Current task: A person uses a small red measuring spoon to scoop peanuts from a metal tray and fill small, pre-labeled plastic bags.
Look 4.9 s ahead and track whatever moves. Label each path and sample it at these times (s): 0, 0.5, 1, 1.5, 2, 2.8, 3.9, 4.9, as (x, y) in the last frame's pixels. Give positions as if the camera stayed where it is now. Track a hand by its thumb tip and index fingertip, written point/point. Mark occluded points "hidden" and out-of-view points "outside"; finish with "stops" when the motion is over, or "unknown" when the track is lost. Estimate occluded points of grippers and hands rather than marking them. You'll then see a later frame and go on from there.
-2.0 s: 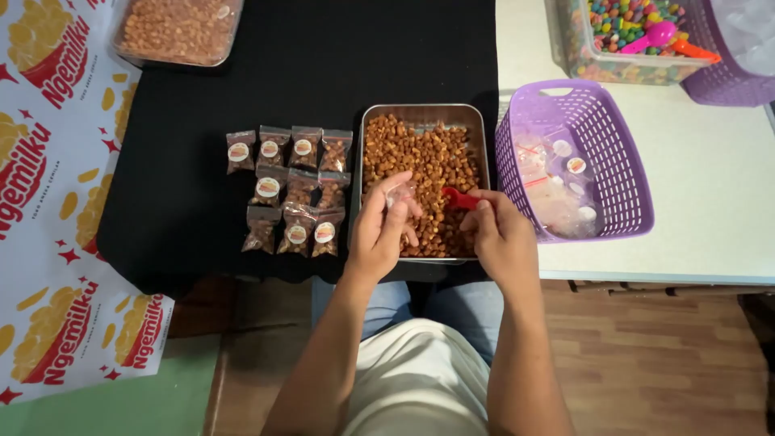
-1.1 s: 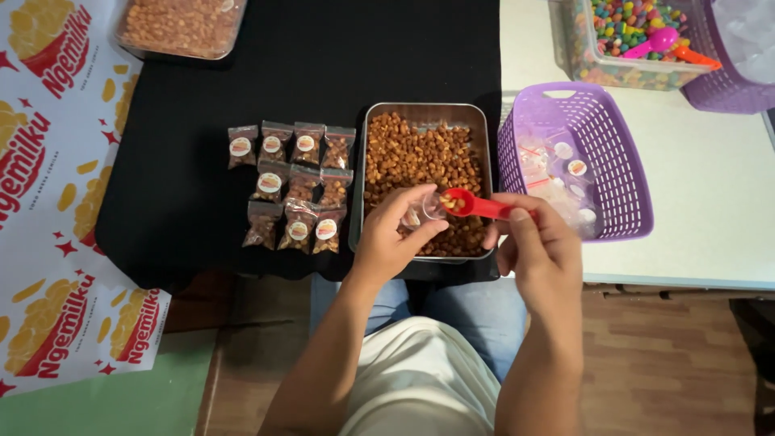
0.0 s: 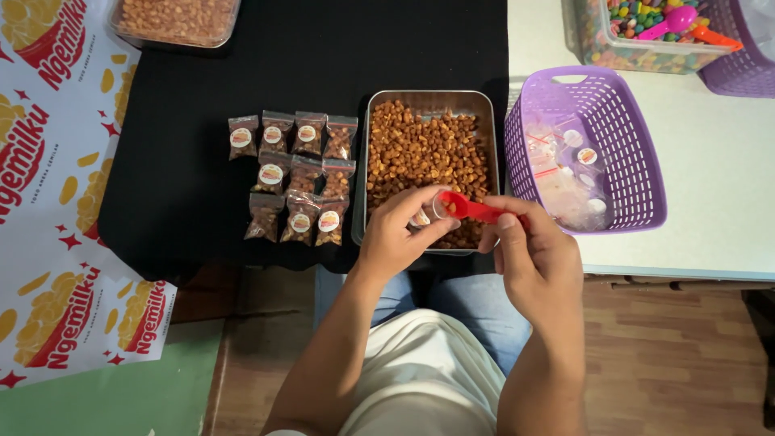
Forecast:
red measuring spoon: (471, 210) (463, 209) (521, 165) (465, 116) (411, 100) (443, 129) (477, 167) (490, 184)
small clear plastic bag: (430, 212) (428, 207) (408, 196) (407, 194) (394, 189) (393, 188) (404, 199) (416, 207)
left hand: (455, 221)/(449, 189) (453, 221)/(444, 186) (433, 202)/(423, 173) (434, 197)/(425, 172) (419, 194)/(411, 169) (415, 196)/(406, 166) (434, 204)/(421, 173) (446, 214)/(434, 183)
right hand: (508, 217)/(484, 203) (492, 224)/(472, 205) (548, 172)/(539, 155) (478, 103)/(478, 108) (419, 94)/(407, 95) (449, 117)/(448, 126) (500, 168)/(487, 164) (530, 182)/(511, 174)

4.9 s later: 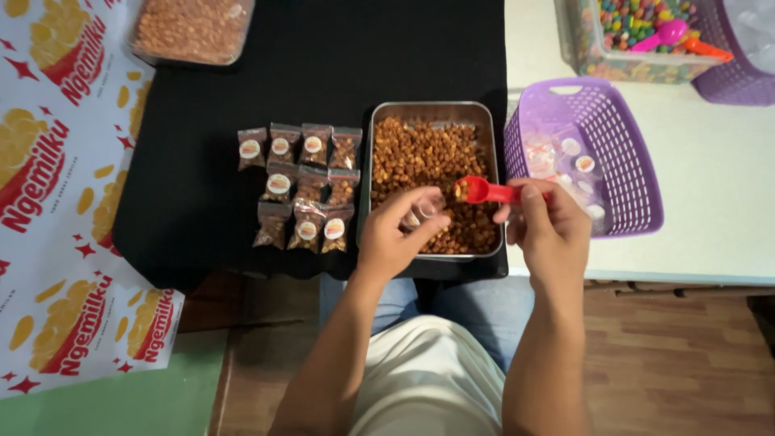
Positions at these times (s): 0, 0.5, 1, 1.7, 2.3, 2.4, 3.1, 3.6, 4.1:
red measuring spoon: (490, 191) (469, 208) (470, 209) (489, 214) (476, 210) (477, 210) (494, 210) (477, 209) (469, 214)
right hand: (529, 190)/(511, 182) (502, 200)/(481, 200) (503, 206)/(482, 203) (503, 209)/(495, 209) (501, 205)/(480, 204) (502, 204)/(481, 206) (539, 206)/(514, 201) (515, 207)/(490, 205) (500, 210)/(480, 206)

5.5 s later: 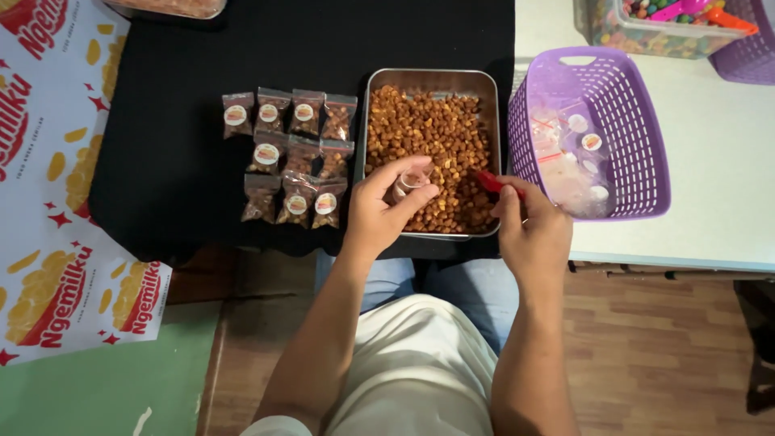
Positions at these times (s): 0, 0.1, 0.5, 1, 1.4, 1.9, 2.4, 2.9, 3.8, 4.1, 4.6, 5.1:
red measuring spoon: (494, 184) (493, 182) (482, 189) (485, 193) (475, 193) (494, 187) (474, 191) (467, 194) (489, 183) (481, 191) (473, 194) (474, 188)
small clear plastic bag: (409, 185) (410, 185) (413, 187) (417, 190) (414, 190) (423, 200) (426, 196) (425, 195) (402, 180) (402, 182) (399, 184) (403, 193)
left hand: (438, 189)/(428, 159) (439, 191)/(430, 163) (438, 197)/(427, 171) (443, 200)/(431, 168) (443, 198)/(431, 168) (449, 203)/(445, 184) (453, 215)/(440, 178) (454, 214)/(438, 178) (411, 178)/(418, 157) (414, 180)/(417, 157) (401, 177)/(419, 161) (431, 200)/(426, 183)
right hand: (509, 189)/(497, 182) (512, 188)/(499, 182) (506, 191)/(490, 185) (516, 193)/(495, 185) (502, 192)/(483, 186) (537, 190)/(516, 176) (512, 192)/(492, 180) (496, 204)/(477, 188) (496, 194)/(486, 183) (498, 196)/(482, 187) (499, 192)/(476, 191) (505, 189)/(482, 184)

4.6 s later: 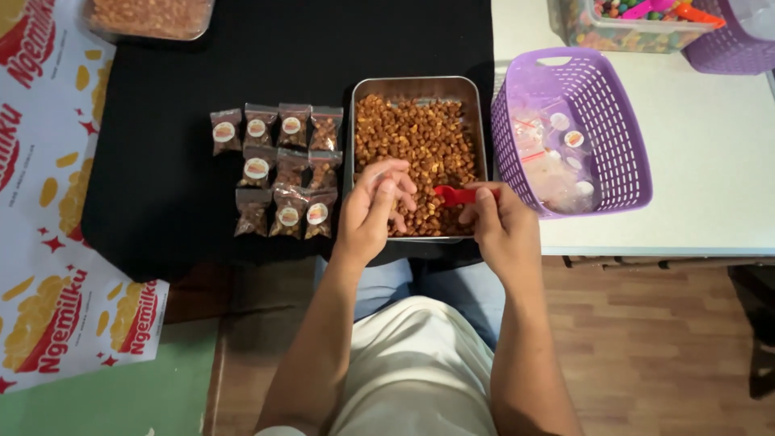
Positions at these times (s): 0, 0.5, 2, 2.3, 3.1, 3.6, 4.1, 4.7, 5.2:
red measuring spoon: (459, 195) (460, 189) (464, 197) (455, 195) (480, 184) (456, 197) (446, 198) (487, 183) (467, 196)
small clear plastic bag: (386, 189) (391, 198) (399, 183) (399, 185) (416, 194) (418, 198) (413, 196) (392, 185) (367, 180)
left hand: (388, 182)/(404, 166) (419, 203)/(413, 187) (420, 192)/(401, 153) (420, 193)/(398, 152) (431, 204)/(419, 168) (438, 212)/(427, 175) (432, 206)/(421, 168) (407, 192)/(398, 156) (385, 181)/(381, 145)
right hand: (484, 192)/(462, 191) (489, 188)/(468, 184) (491, 189)/(477, 187) (478, 192)/(463, 188) (519, 187)/(500, 177) (487, 197)/(469, 192) (473, 205)/(452, 195) (524, 195)/(508, 181) (490, 197)/(477, 189)

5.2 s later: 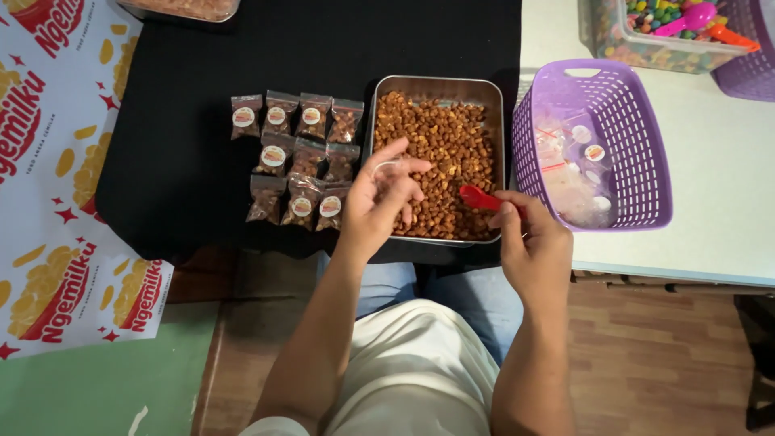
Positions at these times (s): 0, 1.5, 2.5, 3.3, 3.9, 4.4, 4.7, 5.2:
red measuring spoon: (487, 201) (479, 175) (478, 183) (467, 192) (503, 177) (471, 192) (468, 194) (458, 187)
small clear plastic bag: (387, 177) (417, 178) (426, 189) (423, 194) (415, 184) (411, 186) (412, 185) (404, 179)
left hand: (406, 179)/(404, 143) (428, 188)/(425, 144) (441, 204)/(439, 166) (445, 210)/(437, 165) (436, 200)/(423, 160) (431, 198)/(419, 157) (431, 197)/(422, 160) (420, 190)/(411, 155)
right hand: (510, 205)/(498, 195) (505, 169)/(493, 171) (512, 175)/(496, 174) (498, 193)/(484, 184) (540, 178)/(525, 168) (493, 188)/(483, 183) (497, 188)/(482, 187) (484, 185)/(469, 184)

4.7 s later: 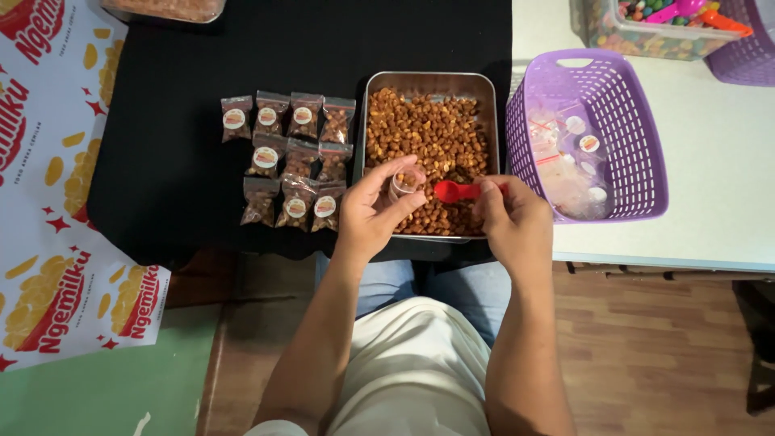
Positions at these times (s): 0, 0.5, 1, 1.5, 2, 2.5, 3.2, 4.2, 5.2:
red measuring spoon: (461, 191) (451, 185) (490, 202) (483, 190) (470, 194) (488, 178) (456, 189) (486, 187) (478, 170)
small clear plastic bag: (404, 184) (396, 179) (401, 182) (406, 184) (411, 186) (426, 193) (422, 195) (420, 191) (417, 188)
left hand: (424, 196)/(414, 159) (413, 189)/(402, 154) (417, 192)/(405, 156) (420, 191)/(410, 158) (432, 197)/(421, 163) (447, 208)/(433, 161) (450, 210)/(433, 168) (439, 202)/(432, 170) (439, 200)/(424, 161)
right hand: (490, 184)/(475, 184) (477, 182)/(462, 181) (517, 194)/(504, 198) (504, 186)/(493, 186) (496, 186)/(481, 186) (532, 177)/(510, 170) (490, 195)/(471, 186) (509, 190)/(502, 182) (496, 175)/(492, 164)

